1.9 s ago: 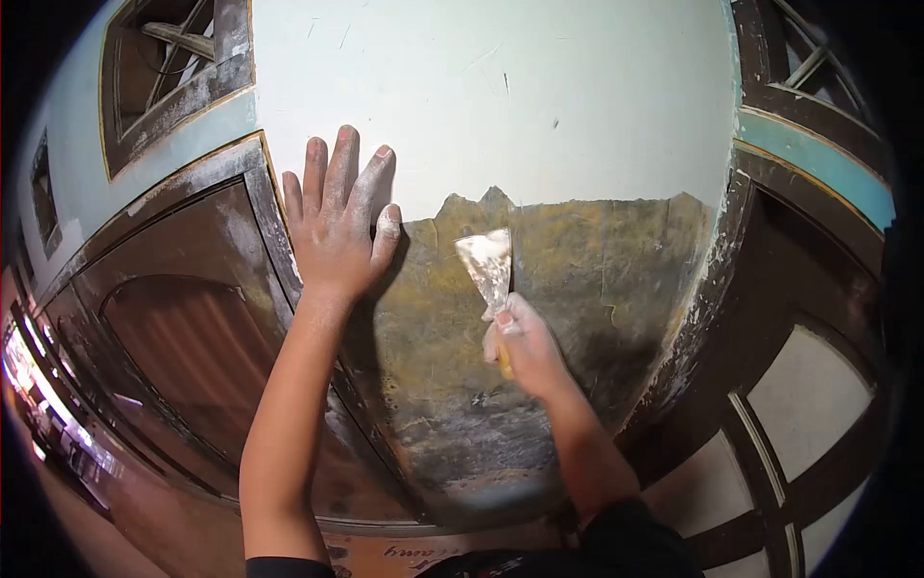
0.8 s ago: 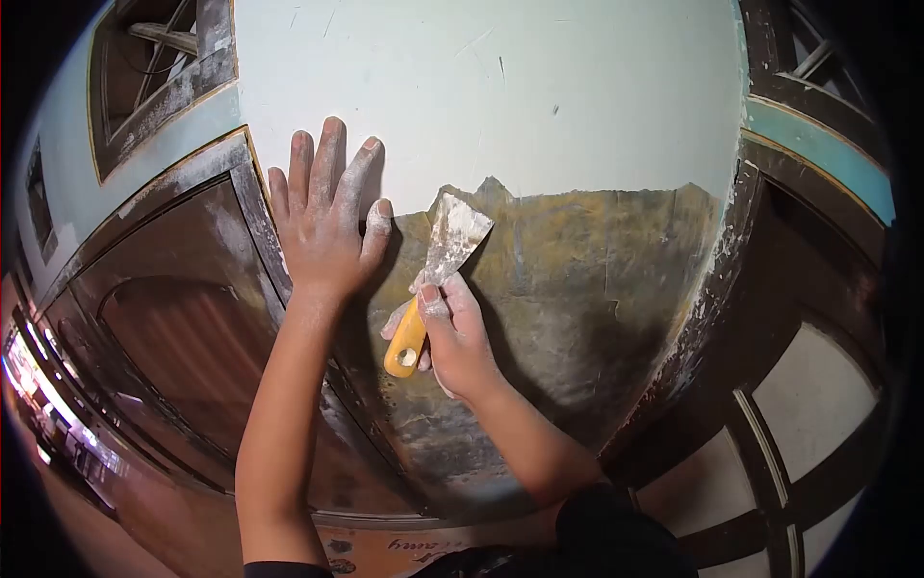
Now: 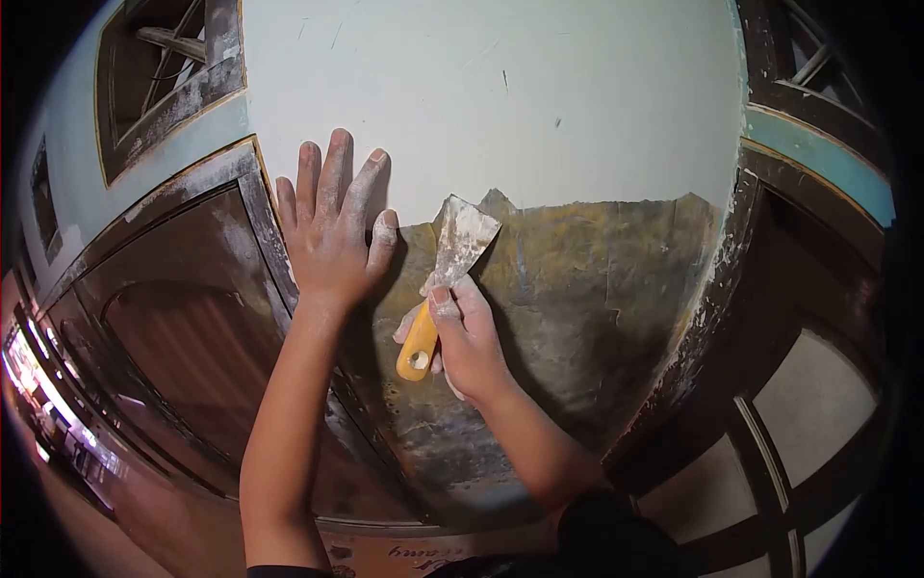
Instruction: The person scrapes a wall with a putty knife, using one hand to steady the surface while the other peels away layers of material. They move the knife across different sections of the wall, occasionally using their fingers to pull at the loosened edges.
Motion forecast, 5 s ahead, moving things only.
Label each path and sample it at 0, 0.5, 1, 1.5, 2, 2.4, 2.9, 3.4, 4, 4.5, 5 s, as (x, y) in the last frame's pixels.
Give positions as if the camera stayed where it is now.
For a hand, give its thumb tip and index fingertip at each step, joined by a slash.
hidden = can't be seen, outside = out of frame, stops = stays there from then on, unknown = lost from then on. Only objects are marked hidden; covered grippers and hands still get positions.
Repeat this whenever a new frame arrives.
putty knife with yellow handle: (446, 282) (446, 279) (470, 305) (488, 267) (507, 243) (499, 317) (538, 322) (540, 306) (537, 268) (537, 265) (507, 303)
right hand: (434, 287)/(420, 295) (431, 286)/(419, 292) (473, 315)/(461, 328) (502, 272)/(510, 284) (516, 268)/(517, 288) (500, 331)/(493, 345) (533, 341)/(527, 322) (555, 333)/(539, 308) (556, 287)/(543, 252) (556, 281)/(542, 247) (513, 324)/(503, 314)

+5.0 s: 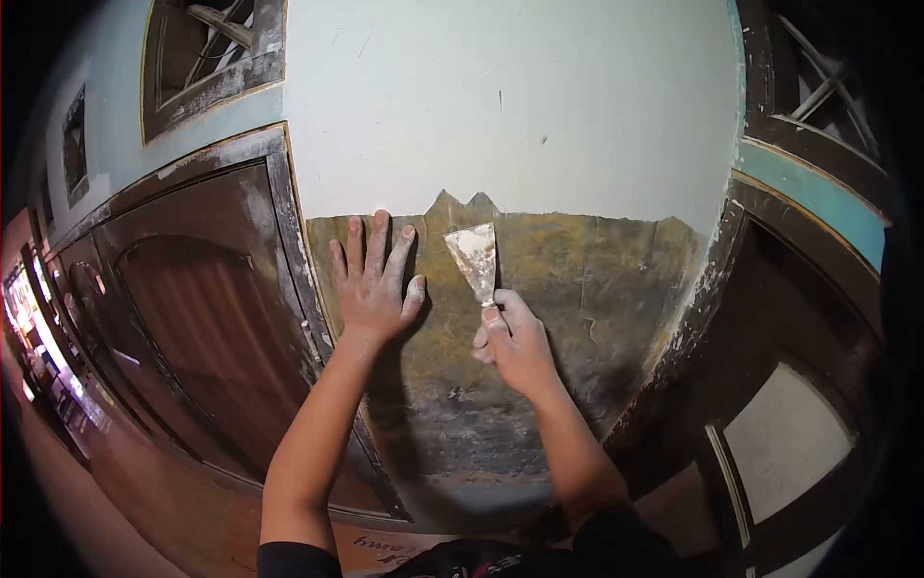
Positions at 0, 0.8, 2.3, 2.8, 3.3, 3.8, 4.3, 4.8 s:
putty knife with yellow handle: (485, 296) (425, 271) (532, 284) (535, 298) (531, 290) (533, 286) (532, 284) (539, 270)
left hand: (415, 278)/(403, 229) (388, 186)/(393, 134) (423, 143)/(422, 91) (421, 144)/(419, 91) (407, 206)/(408, 154) (409, 214)/(401, 162) stops
right hand: (487, 315)/(481, 306) (415, 283)/(402, 278) (534, 290)/(509, 294) (535, 305)/(509, 306) (533, 301)/(510, 289) (530, 297)/(510, 288) (530, 295)/(509, 288) (537, 282)/(514, 274)

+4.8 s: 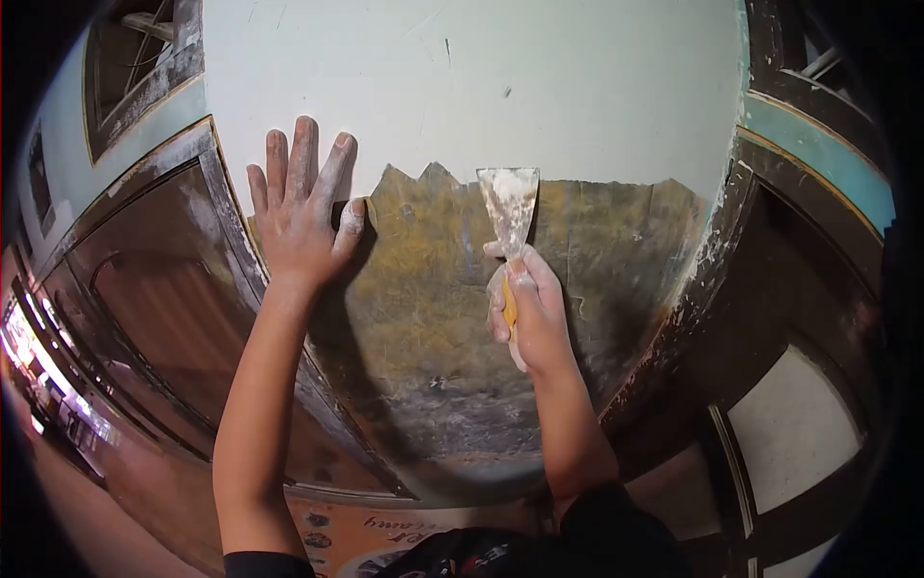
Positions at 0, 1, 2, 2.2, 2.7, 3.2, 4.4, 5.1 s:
putty knife with yellow handle: (513, 249) (608, 266) (601, 257) (597, 254) (534, 264) (521, 254) (556, 283) (535, 284)
left hand: (353, 195)/(339, 135) (528, 240)/(528, 167) (502, 155)/(510, 87) (498, 234)/(502, 167) (347, 185)/(317, 127) (346, 188)/(318, 129) (385, 232)/(348, 182) (384, 269)/(364, 215)
right hand: (511, 263)/(483, 255) (610, 284)/(591, 252) (603, 275)/(587, 259) (600, 267)/(582, 252) (535, 282)/(518, 264) (523, 272)/(505, 250) (559, 304)/(542, 283) (526, 313)/(533, 254)

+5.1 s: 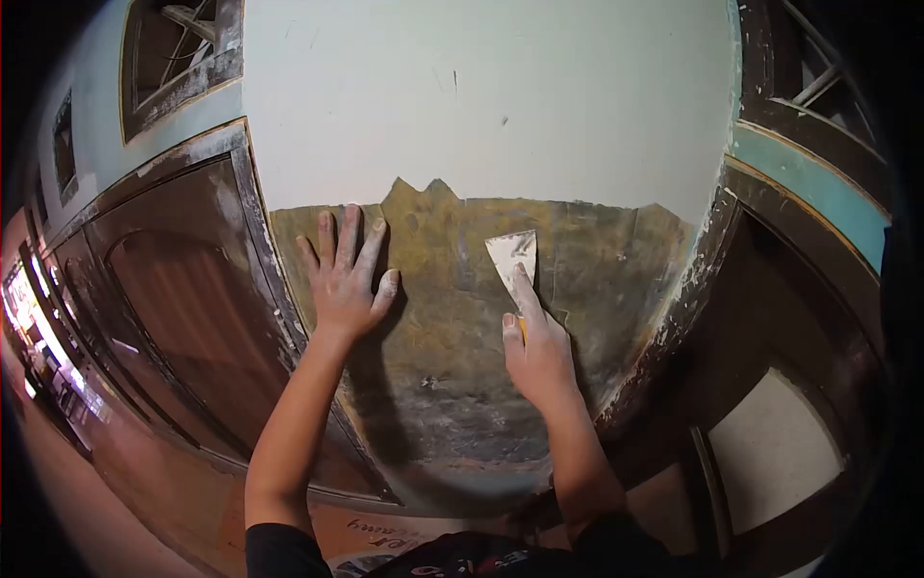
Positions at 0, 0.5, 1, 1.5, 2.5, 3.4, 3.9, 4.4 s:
putty knife with yellow handle: (521, 293) (407, 293) (371, 277) (370, 274) (375, 283) (390, 289) (424, 253) (421, 248)
left hand: (388, 270)/(374, 220) (323, 234)/(308, 190) (306, 247)/(302, 204) stops
right hand: (511, 319)/(521, 266) (394, 319)/(409, 256) (363, 301)/(374, 242) (362, 295)/(369, 232) (367, 305)/(370, 246) (384, 317)/(382, 258) (441, 279)/(412, 232) (438, 274)/(410, 231)

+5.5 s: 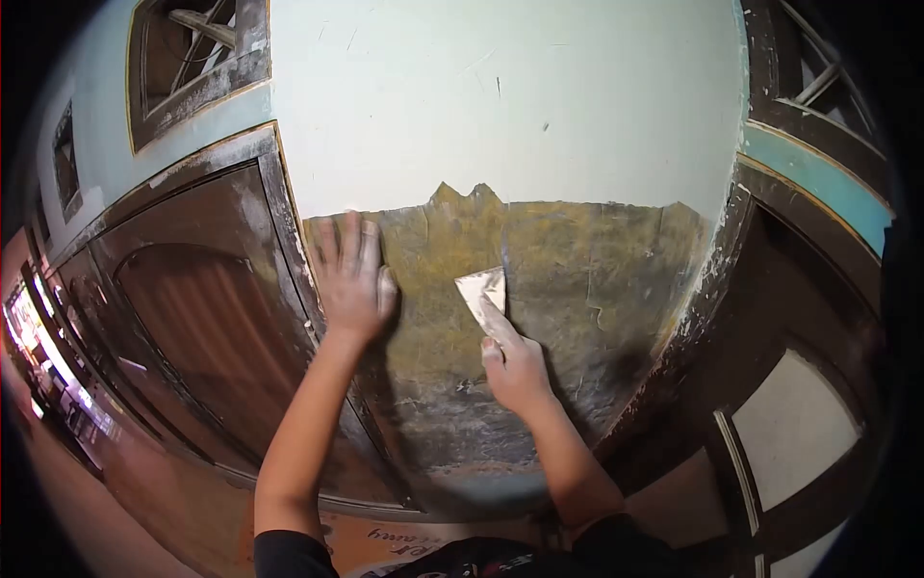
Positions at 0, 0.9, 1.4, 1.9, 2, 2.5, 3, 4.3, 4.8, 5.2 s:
putty knife with yellow handle: (491, 322) (503, 238) (501, 237) (501, 236) (503, 237) (501, 236) (505, 241) (518, 330) (467, 257) (462, 257)
left hand: (384, 268)/(371, 223) (411, 154)/(402, 100) (418, 152)/(396, 98) unknown
right hand: (489, 344)/(482, 299) (517, 260)/(497, 208) (515, 258)/(492, 207) (517, 257)/(495, 206) (518, 258)/(497, 208) (515, 258)/(494, 208) (518, 263)/(498, 213) (507, 348)/(519, 301) (477, 276)/(456, 226) (467, 273)/(449, 223)

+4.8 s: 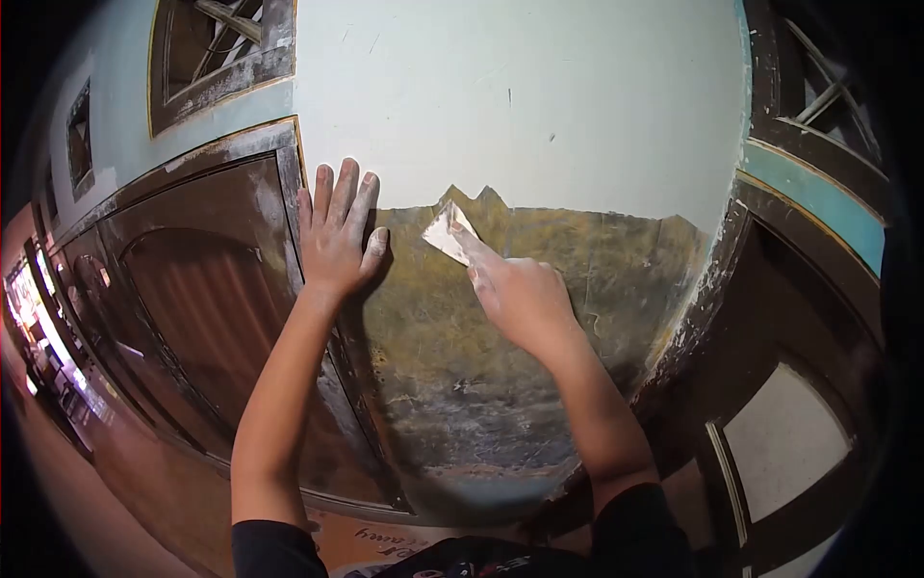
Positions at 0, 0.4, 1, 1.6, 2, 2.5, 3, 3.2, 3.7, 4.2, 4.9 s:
putty knife with yellow handle: (472, 257) (467, 257) (480, 267) (576, 311) (608, 287) (610, 265) (644, 281) (638, 275) (629, 276) (616, 265) (595, 268)
right hand: (481, 276)/(463, 227) (471, 272)/(457, 224) (487, 283)/(475, 238) (567, 325)/(578, 285) (601, 300)/(614, 262) (603, 279)/(616, 239) (640, 288)/(657, 253) (631, 290)/(649, 250) (622, 289)/(638, 250) (614, 285)/(620, 245) (581, 281)/(599, 232)

